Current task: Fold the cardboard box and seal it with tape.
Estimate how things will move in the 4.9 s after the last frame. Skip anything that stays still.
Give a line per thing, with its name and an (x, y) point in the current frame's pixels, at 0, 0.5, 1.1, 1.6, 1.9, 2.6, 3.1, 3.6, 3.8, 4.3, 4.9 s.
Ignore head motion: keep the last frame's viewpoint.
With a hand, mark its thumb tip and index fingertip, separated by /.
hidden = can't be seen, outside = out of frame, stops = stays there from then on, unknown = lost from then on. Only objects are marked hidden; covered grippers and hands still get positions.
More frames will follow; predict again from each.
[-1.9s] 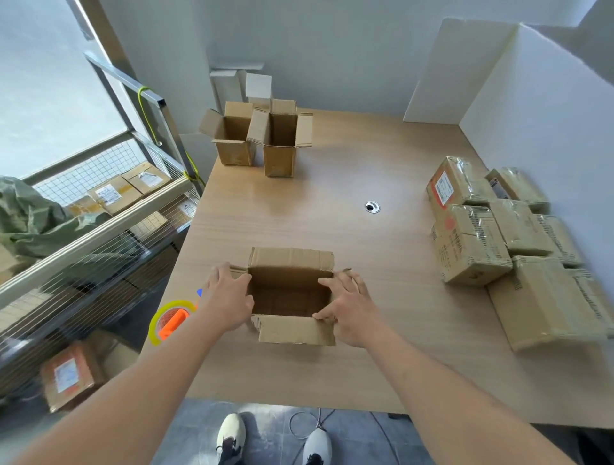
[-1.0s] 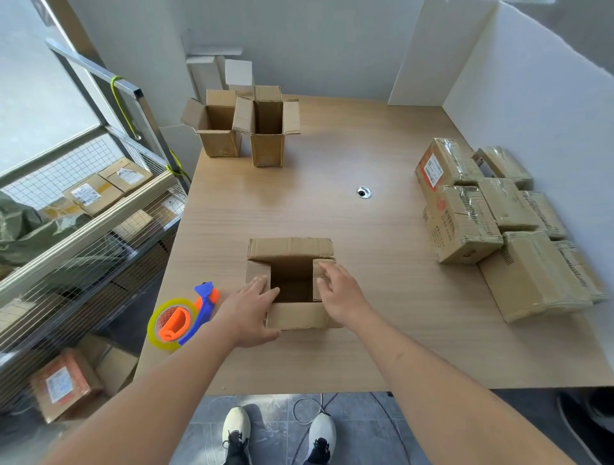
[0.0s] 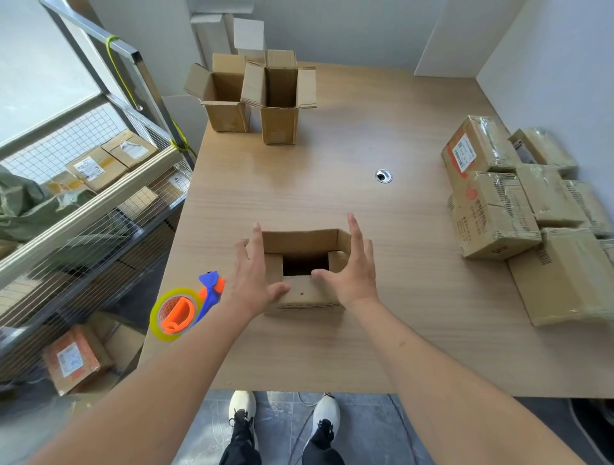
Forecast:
small brown cardboard box: (305, 270) (301, 277) (277, 275) (271, 277) (270, 280) (302, 288) (306, 285) stops
blue and orange tape dispenser with yellow tape roll: (186, 309) (186, 309) (188, 298) (177, 293) (201, 262) (256, 266) stops
left hand: (289, 285)/(254, 223) (286, 282)/(276, 252) (218, 317)/(183, 282) (200, 309)/(170, 265) (210, 289)/(206, 236) (238, 289)/(271, 252) (238, 289)/(274, 257) (240, 289)/(275, 256) (242, 290)/(275, 256) (272, 283)/(279, 252) (273, 284)/(280, 255)
right hand: (312, 272)/(349, 217) (305, 289)/(312, 264) (294, 284)/(298, 259) (291, 286)/(295, 260) (295, 283)/(289, 261) (299, 279)/(291, 261) (304, 268)/(293, 266) (301, 259)/(289, 261) (295, 261)/(289, 260) (295, 265)/(295, 266) (346, 271)/(349, 276)

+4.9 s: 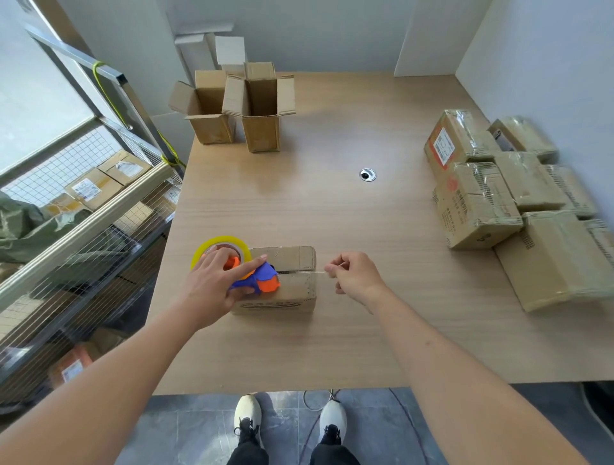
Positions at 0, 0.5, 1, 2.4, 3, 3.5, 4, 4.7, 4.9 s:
small brown cardboard box: (283, 276) (283, 276) (285, 274) (246, 270) (247, 265) (253, 266) (258, 268) (250, 255) (250, 255)
blue and orange tape dispenser with yellow tape roll: (235, 267) (236, 266) (236, 265) (164, 279) (170, 292) (179, 297) (162, 299) (157, 291) (165, 291)
left hand: (252, 283)/(260, 255) (250, 288)/(261, 255) (253, 286)/(262, 254) (178, 272)/(195, 266) (182, 281)/(199, 274) (199, 280)/(203, 285) (185, 281)/(188, 285) (161, 311)/(176, 275) (172, 313)/(184, 275)
right hand: (328, 267)/(330, 272) (321, 268)/(322, 271) (317, 263)/(320, 251) (303, 251)/(309, 241) (219, 265)/(249, 237) (214, 273)/(247, 239) (215, 280)/(233, 245) (179, 286)/(181, 276) (194, 295)/(193, 283)

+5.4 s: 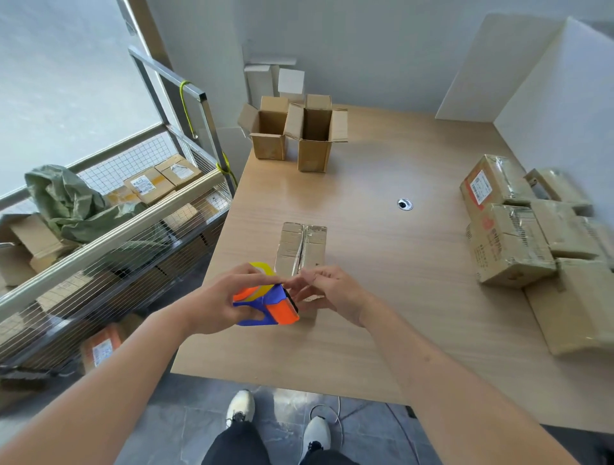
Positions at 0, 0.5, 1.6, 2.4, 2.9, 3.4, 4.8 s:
blue and orange tape dispenser with yellow tape roll: (261, 298) (252, 304) (238, 297) (231, 300) (229, 306) (214, 306) (205, 265)
left hand: (261, 314)/(283, 277) (258, 302)/(280, 277) (253, 290)/(270, 275) (241, 293)/(258, 275) (245, 293)/(259, 282) (228, 290)/(242, 282) (214, 258)/(228, 238)
right hand: (298, 274)/(288, 287) (291, 288)/(287, 286) (326, 292)/(323, 288) (296, 300)/(279, 271) (276, 298)/(276, 272) (270, 295)/(276, 275) (252, 270)/(286, 255)

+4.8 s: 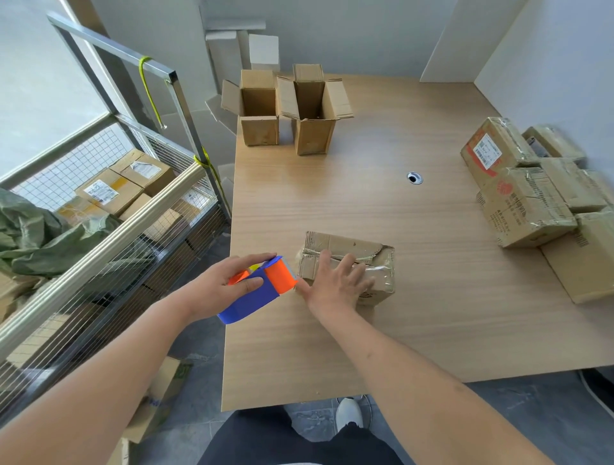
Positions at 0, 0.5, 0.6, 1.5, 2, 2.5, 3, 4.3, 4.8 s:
small brown cardboard box: (347, 268) (338, 256) (338, 257) (330, 254) (342, 249) (342, 249) (342, 249) (342, 249) (336, 244)
blue and orange tape dispenser with yellow tape roll: (253, 290) (258, 286) (260, 287) (261, 296) (274, 284) (291, 289) (306, 294) (269, 291) (281, 298)
left hand: (261, 279)/(272, 253) (265, 275)/(277, 251) (268, 276)/(279, 252) (269, 288)/(279, 261) (278, 296)/(291, 259) (297, 299)/(315, 265) (311, 293)/(337, 266) (285, 278)/(309, 262) (292, 285)/(313, 268)
right hand: (294, 280)/(326, 257) (326, 305)/(328, 261) (323, 309)/(328, 261) (337, 303)/(330, 263) (318, 269)/(316, 265) (329, 274)/(330, 264) (346, 274)/(347, 278) (363, 280)/(366, 261) (329, 290)/(322, 262)

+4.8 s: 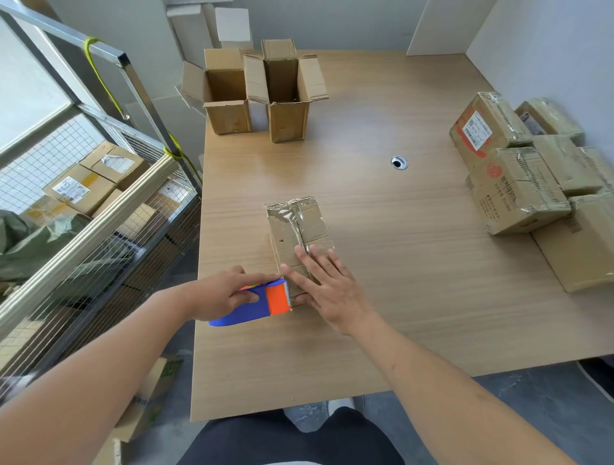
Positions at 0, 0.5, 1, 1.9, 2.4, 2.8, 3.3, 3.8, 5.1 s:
small brown cardboard box: (301, 245) (297, 249) (297, 249) (298, 251) (301, 259) (303, 255) (311, 261) (313, 259) (355, 279)
blue and orange tape dispenser with yellow tape roll: (249, 302) (231, 316) (194, 332) (232, 313) (225, 323) stops
left hand: (256, 290)/(279, 271) (237, 302)/(259, 280) (198, 313)/(216, 293) (258, 322)/(253, 283) (290, 294)/(288, 271) (311, 305)/(300, 286) (307, 305)/(306, 280) (307, 305)/(308, 275) (324, 304)/(321, 270)
right hand: (299, 293)/(290, 264) (297, 293)/(289, 264) (295, 294)/(287, 262) (287, 311)/(284, 262) (313, 311)/(310, 270) (322, 300)/(320, 284) (350, 297)/(351, 281) (344, 297)/(351, 270) (389, 261)/(392, 242)

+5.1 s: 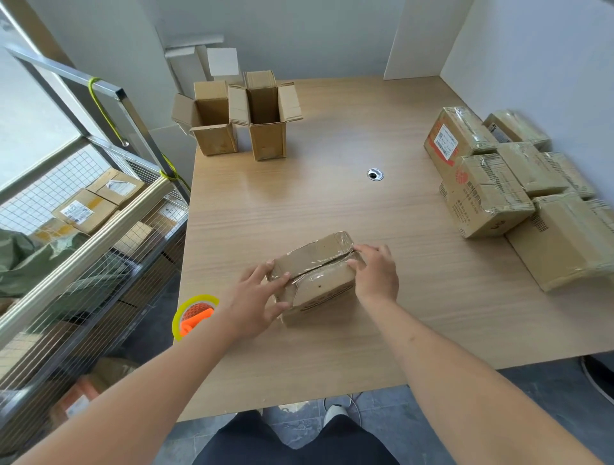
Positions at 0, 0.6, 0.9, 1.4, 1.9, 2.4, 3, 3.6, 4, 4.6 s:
small brown cardboard box: (315, 275) (315, 273) (312, 269) (288, 267) (288, 264) (287, 263) (284, 263) (280, 260) (279, 252) (388, 242)
left hand: (288, 301)/(287, 270) (282, 317)/(285, 277) (280, 314)/(284, 282) (267, 310)/(279, 296) (269, 307)/(280, 281) (265, 312)/(275, 284) (248, 301)/(263, 269) (222, 279)/(222, 246) (226, 237)/(227, 209) (320, 210)/(317, 176)
right hand: (354, 261)/(357, 243) (295, 309)/(293, 277) (313, 301)/(299, 275) (310, 309)/(291, 278) (305, 306)/(293, 276) (299, 307)/(293, 278) (264, 309)/(289, 255) (252, 281)/(280, 236) (252, 263)/(284, 224) (358, 250)/(391, 197)

